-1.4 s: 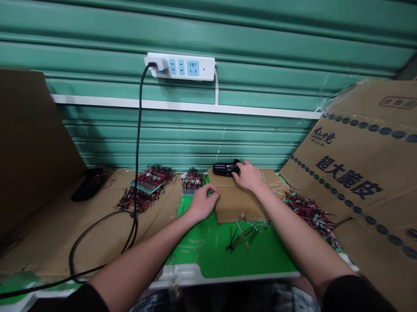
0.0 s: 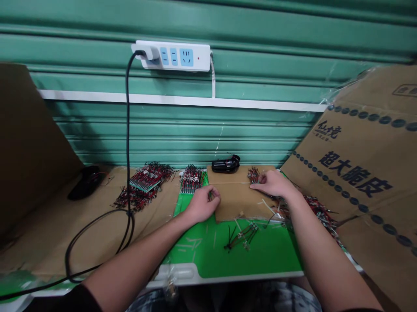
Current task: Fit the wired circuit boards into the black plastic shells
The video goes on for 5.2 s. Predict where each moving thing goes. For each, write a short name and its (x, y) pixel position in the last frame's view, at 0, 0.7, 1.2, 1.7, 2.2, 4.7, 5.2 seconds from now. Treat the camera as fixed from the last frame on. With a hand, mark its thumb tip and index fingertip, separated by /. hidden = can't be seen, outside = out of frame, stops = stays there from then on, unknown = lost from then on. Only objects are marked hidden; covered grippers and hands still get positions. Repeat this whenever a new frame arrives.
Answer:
strip of circuit boards with red and black wires: (253, 177) (223, 176) (222, 176) (224, 176) (262, 164) (266, 175) (266, 175)
small wired circuit board strip: (242, 235) (242, 235) (242, 235) (242, 235) (244, 235) (231, 256) (231, 256)
left hand: (218, 198)/(220, 199) (224, 185)/(224, 188) (223, 184)/(223, 183) (224, 187)/(220, 189) (241, 239)/(231, 230) (234, 223)/(223, 229) (175, 153)/(147, 131)
right hand: (250, 185)/(262, 185) (221, 192)/(228, 180) (223, 183)/(223, 186) (221, 184)/(221, 184) (260, 172)/(261, 174) unknown

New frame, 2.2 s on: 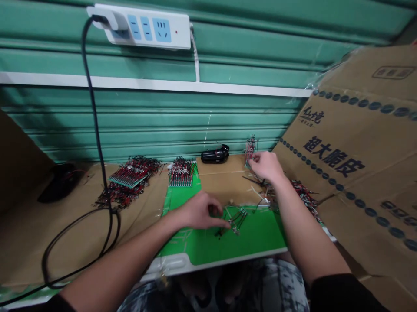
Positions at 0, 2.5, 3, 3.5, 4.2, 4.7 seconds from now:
black plastic shell: hidden hidden hidden (245, 187) (211, 180) (209, 174)
strip of circuit boards with red and black wires: (250, 153) (254, 163) stops
small wired circuit board strip: (233, 222) (221, 243) stops
left hand: (230, 226)/(221, 219) (223, 212)/(212, 219) (154, 144)/(116, 118) unknown

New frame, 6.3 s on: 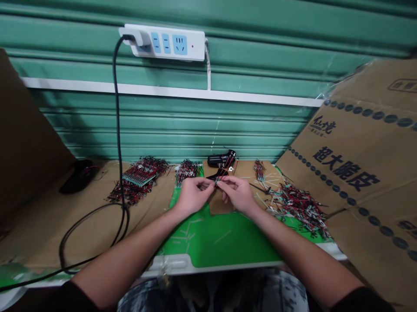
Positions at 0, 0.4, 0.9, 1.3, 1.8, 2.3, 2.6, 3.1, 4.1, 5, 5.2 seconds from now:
black plastic shell: (216, 176) (216, 176) (216, 176) (216, 176) (216, 176) (216, 176) (216, 176) (216, 176) (210, 189) stops
small wired circuit board strip: (223, 169) (223, 172) (197, 179) (221, 176) (221, 175) (220, 174) (216, 184) (220, 183) (234, 177) (228, 192) (229, 192)
left hand: (216, 184)/(216, 186) (216, 188)/(213, 192) (209, 176)/(206, 178) (218, 181)/(216, 184) (217, 181)/(214, 182) (219, 183)/(216, 181) (217, 181)/(213, 184) (218, 180)/(213, 182) (216, 196)/(212, 187) (221, 188)/(219, 186) (220, 186)/(218, 184)
right hand: (217, 182)/(219, 183) (215, 184)/(220, 187) (238, 181)/(240, 186) (222, 181)/(220, 178) (218, 185)/(215, 185) (219, 185)/(214, 185) (217, 188)/(214, 187) (222, 182)/(219, 182) (225, 179)/(223, 173) (218, 188)/(216, 185) (218, 188)/(216, 184)

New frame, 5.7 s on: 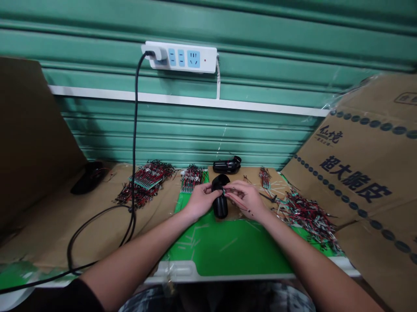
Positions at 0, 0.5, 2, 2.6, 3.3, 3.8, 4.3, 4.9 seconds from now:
black plastic shell: (220, 197) (218, 196) (215, 191) (226, 203) (227, 206) (224, 207) (221, 204) (224, 186)
small wired circuit board strip: (233, 197) (231, 194) (230, 189) (238, 185) (236, 187) (230, 193) (226, 194) hidden
left hand: (225, 192)/(224, 187) (226, 190)/(223, 186) (221, 185)/(217, 185) (234, 201)/(232, 197) (233, 199)/(231, 202) (229, 195)/(227, 201) (225, 194)/(225, 194) (221, 186)/(221, 185)
right hand: (225, 193)/(222, 189) (225, 192)/(224, 188) (231, 191)/(229, 190) (233, 185)/(231, 187) (229, 186)/(231, 191) (232, 189)/(231, 189) (233, 197)/(225, 192) (233, 190)/(233, 184)

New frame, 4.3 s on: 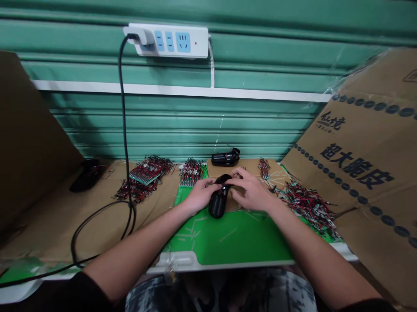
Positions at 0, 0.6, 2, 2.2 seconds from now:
black plastic shell: (219, 197) (222, 179) (224, 162) (229, 160)
left hand: (223, 187)/(223, 187) (219, 179)/(219, 178) (222, 170)/(216, 149) (229, 174)/(225, 157)
right hand: (232, 190)/(223, 185) (231, 183)/(231, 177) (230, 166)/(231, 157) (230, 166)/(230, 157)

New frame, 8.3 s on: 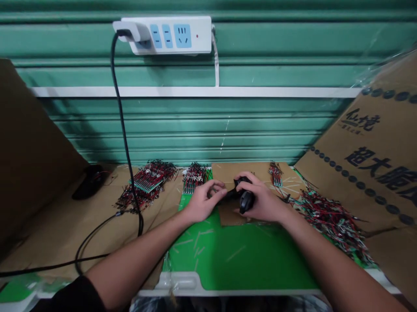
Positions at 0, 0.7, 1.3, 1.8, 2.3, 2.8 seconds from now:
black plastic shell: (229, 192) (225, 190) (219, 189) (220, 190) (222, 194) (226, 196)
black plastic shell: (246, 198) (255, 178) (241, 199) (242, 194) stops
single wired circuit board: hidden hidden hidden (253, 183) (246, 175) (232, 179)
left hand: (227, 190)/(225, 187) (224, 201)/(222, 187) (223, 200)/(214, 189) (231, 194)/(223, 190) (230, 198)/(222, 192) (233, 197)/(227, 196)
right hand: (239, 210)/(237, 195) (240, 190)/(253, 178) (253, 197)/(234, 185) (253, 184)/(254, 185) (251, 179)/(253, 181) (238, 186)/(240, 189)

